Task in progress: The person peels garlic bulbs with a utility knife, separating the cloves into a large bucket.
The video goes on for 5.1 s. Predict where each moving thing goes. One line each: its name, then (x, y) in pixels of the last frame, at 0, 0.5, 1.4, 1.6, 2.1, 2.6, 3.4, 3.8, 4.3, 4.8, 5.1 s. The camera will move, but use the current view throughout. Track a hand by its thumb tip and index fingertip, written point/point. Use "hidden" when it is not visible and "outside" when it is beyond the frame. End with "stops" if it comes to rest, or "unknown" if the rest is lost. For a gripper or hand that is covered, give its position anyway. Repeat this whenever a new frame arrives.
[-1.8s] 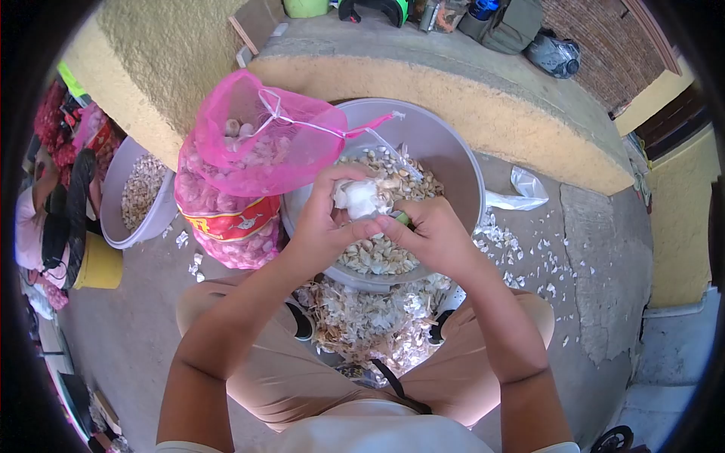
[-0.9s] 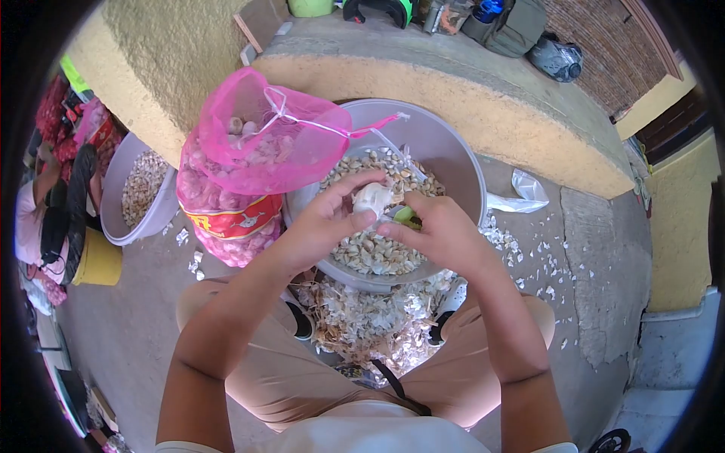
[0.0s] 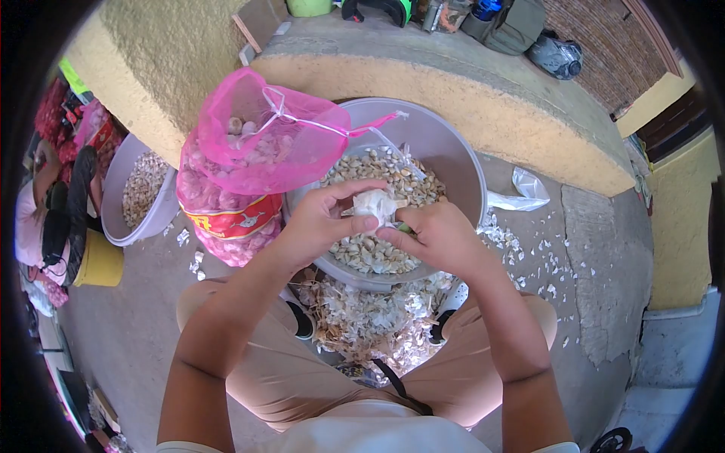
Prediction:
white garlic bulb: (374, 208) (361, 185) (370, 198) (369, 199) (369, 202) (364, 202) (365, 210) (367, 209) (369, 212) stops
green and yellow utility knife: (404, 228) (362, 306) (404, 209) (403, 210) (403, 214) (394, 227) (407, 221) stops
left hand: (373, 215)/(377, 183) (348, 181)/(360, 158) (378, 224)/(374, 178) (377, 225)/(374, 180) (377, 230)/(375, 182) (362, 197)/(374, 192) (355, 184)/(382, 184) (356, 186)/(381, 186) (360, 192)/(385, 187) (368, 207)/(384, 193) (368, 208)/(383, 191)
right hand: (379, 243)/(405, 238) (364, 329)/(370, 305) (384, 219)/(399, 216) (382, 218)/(396, 215) (384, 221)/(395, 227) (374, 235)/(392, 235) (381, 245)/(395, 223) (379, 240)/(395, 222) (383, 234)/(398, 221) (381, 235)/(392, 231) (381, 232)/(395, 234)

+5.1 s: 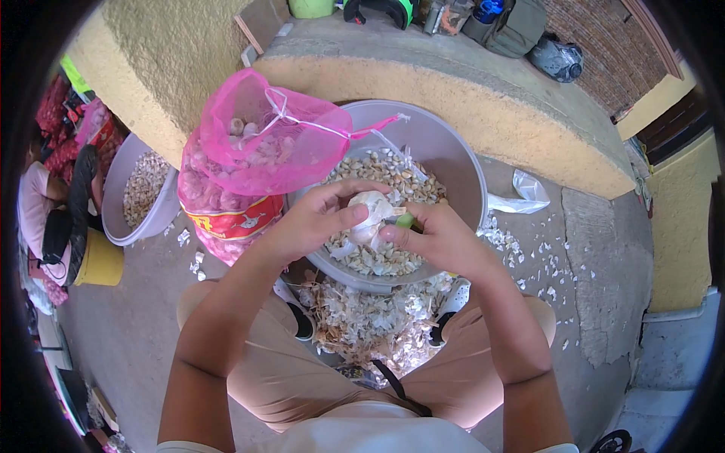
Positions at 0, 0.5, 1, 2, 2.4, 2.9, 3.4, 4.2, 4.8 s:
white garlic bulb: (370, 216) (370, 215) (371, 218) (361, 191) (363, 192) (366, 195) (361, 194) (371, 213) (367, 226)
green and yellow utility knife: (406, 221) (404, 221) (402, 226) (384, 239) (410, 216) (391, 231) (394, 258) (406, 215) (407, 229)
left hand: (369, 210)/(384, 193) (370, 216)/(384, 188) (370, 220)/(383, 193) (341, 170)/(366, 168) (333, 168)/(368, 172) (342, 175)/(370, 175) (332, 172)/(366, 174) (363, 195)/(384, 178) (368, 263)/(381, 200)
right hand: (382, 234)/(396, 235) (381, 233)/(400, 238) (381, 231)/(394, 249) (359, 251)/(385, 241) (383, 234)/(401, 216) (370, 237)/(389, 229) (377, 288)/(388, 263) (377, 238)/(400, 197) (385, 248)/(399, 233)

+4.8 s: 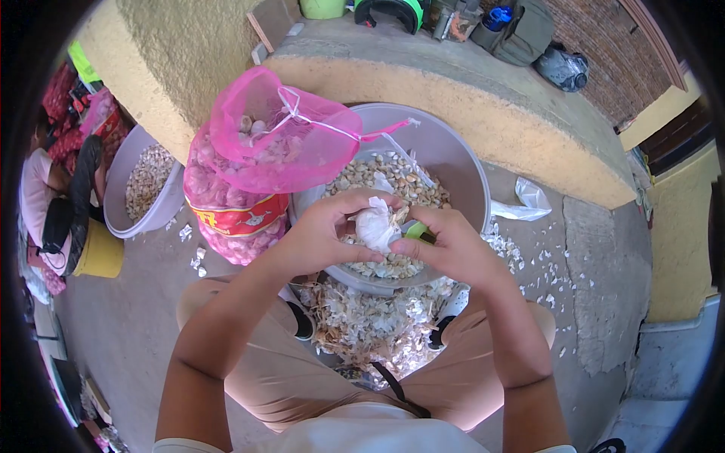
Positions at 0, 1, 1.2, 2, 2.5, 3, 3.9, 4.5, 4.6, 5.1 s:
white garlic bulb: (378, 226) (368, 204) (374, 215) (397, 250) (440, 213) (407, 247) (391, 208) (397, 209) (398, 209) (397, 218)
green and yellow utility knife: (417, 231) (414, 258) (444, 226) (434, 229) (487, 213) (449, 225) (444, 232) (431, 233) (431, 234) (435, 243)
left hand: (378, 263)/(393, 202) (370, 237)/(378, 177) (375, 243)/(382, 194) (387, 244)/(393, 232) (360, 304)/(360, 296) (406, 232)/(409, 221) (390, 214)/(385, 186) (385, 206)/(386, 192) (382, 205)/(382, 194) (378, 209)/(377, 209)
right hand: (395, 249)/(409, 235) (405, 286)/(402, 260) (412, 222)/(413, 209) (404, 235)/(414, 234) (455, 199)/(462, 208) (417, 236)/(423, 233) (406, 215)/(415, 196) (398, 225)/(406, 188) (397, 226)/(405, 192) (409, 223)/(400, 197)

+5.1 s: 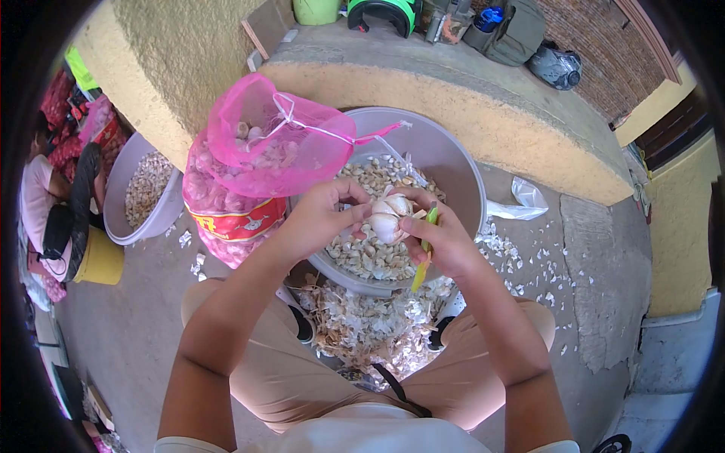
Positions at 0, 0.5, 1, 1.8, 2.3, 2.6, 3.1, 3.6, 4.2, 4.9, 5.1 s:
white garlic bulb: (390, 217) (388, 214) (387, 212) (387, 213) (389, 210) (393, 213) (395, 208) (390, 240) (395, 241) (410, 228) (400, 237)
green and yellow utility knife: (427, 241) (424, 244) (419, 245) (416, 242) (422, 242) (418, 237) (422, 237) (434, 248) (433, 246) (449, 244) (441, 250)
left hand: (371, 209)/(370, 209) (377, 230)/(375, 209) (379, 224)/(377, 204) (380, 227)/(371, 205) (375, 219)/(373, 199) (377, 226)/(370, 207) (367, 214)/(373, 201) (371, 246)/(378, 234) (369, 248)/(375, 238) (386, 253)/(388, 229) (384, 262)/(401, 203)
right hand: (401, 221)/(393, 197) (390, 228)/(397, 201) (384, 230)/(400, 202) (382, 229)/(402, 206) (387, 223)/(404, 203) (381, 234)/(406, 203) (384, 228)/(408, 200) (393, 240)/(400, 223) (393, 231)/(402, 235) (412, 211)/(412, 228) (407, 219)/(401, 229)

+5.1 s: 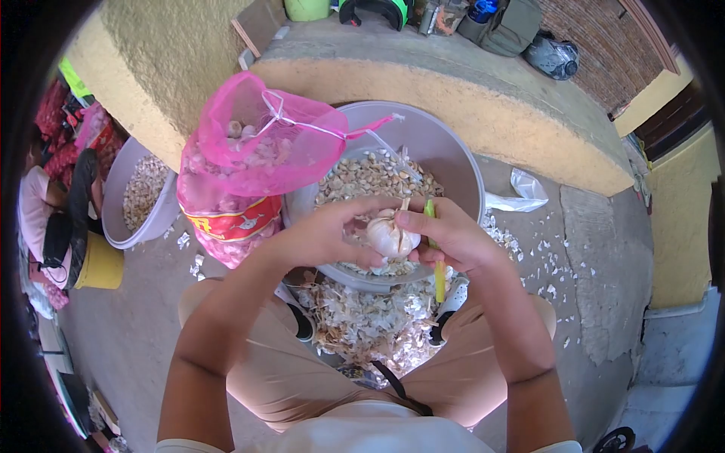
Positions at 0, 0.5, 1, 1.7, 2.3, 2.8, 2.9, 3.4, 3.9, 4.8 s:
white garlic bulb: (392, 233) (372, 206) (373, 212) (371, 207) (396, 222) (396, 228) (395, 229) (400, 209) (399, 207) (381, 214)
green and yellow utility knife: (435, 246) (417, 219) (409, 228) (396, 239) (428, 242) (428, 239) (427, 241) (432, 239) (423, 244) (419, 243)
left hand: (376, 260)/(393, 197) (373, 235)/(371, 182) (373, 235)/(380, 189) (370, 231)/(373, 181) (386, 236)/(388, 190) (374, 239)/(386, 227) (376, 237)/(388, 225) (378, 229)/(379, 211) (384, 227)/(384, 212) (377, 242)/(380, 198)
right hand: (398, 215)/(394, 225) (396, 226)/(408, 217) (387, 234)/(409, 226) (379, 250)/(396, 236) (399, 197)/(388, 198) (392, 207)/(392, 208) (394, 203)/(392, 208) (413, 185)/(405, 188) (406, 191)/(404, 189) (384, 241)/(391, 195)

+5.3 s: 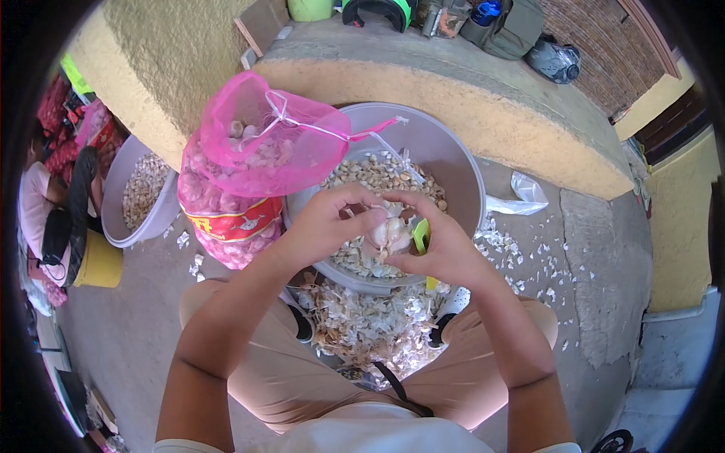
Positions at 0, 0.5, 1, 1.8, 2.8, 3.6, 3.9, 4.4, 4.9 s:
white garlic bulb: (387, 231) (382, 216) (386, 211) (390, 215) (379, 221) (383, 210) (380, 211) (382, 209) (385, 221)
green and yellow utility knife: (423, 241) (417, 244) (420, 238) (425, 241) (413, 245) (414, 227) (410, 229) (417, 231) (421, 240)
left hand: (380, 220)/(381, 210) (360, 194)/(371, 196) (383, 219)/(380, 205) (381, 221)/(381, 181) (374, 202)/(382, 191) (374, 212)/(381, 198) (369, 209)/(379, 202) (359, 210)/(372, 202) (369, 224)/(375, 209)
right hand: (393, 255)/(393, 191) (381, 239)/(390, 205) (389, 228)/(389, 194) (401, 216)/(396, 214) (386, 222)/(387, 221) (380, 232)/(386, 192) (376, 234)/(383, 194) (385, 215)/(385, 203) (389, 220)/(387, 217)

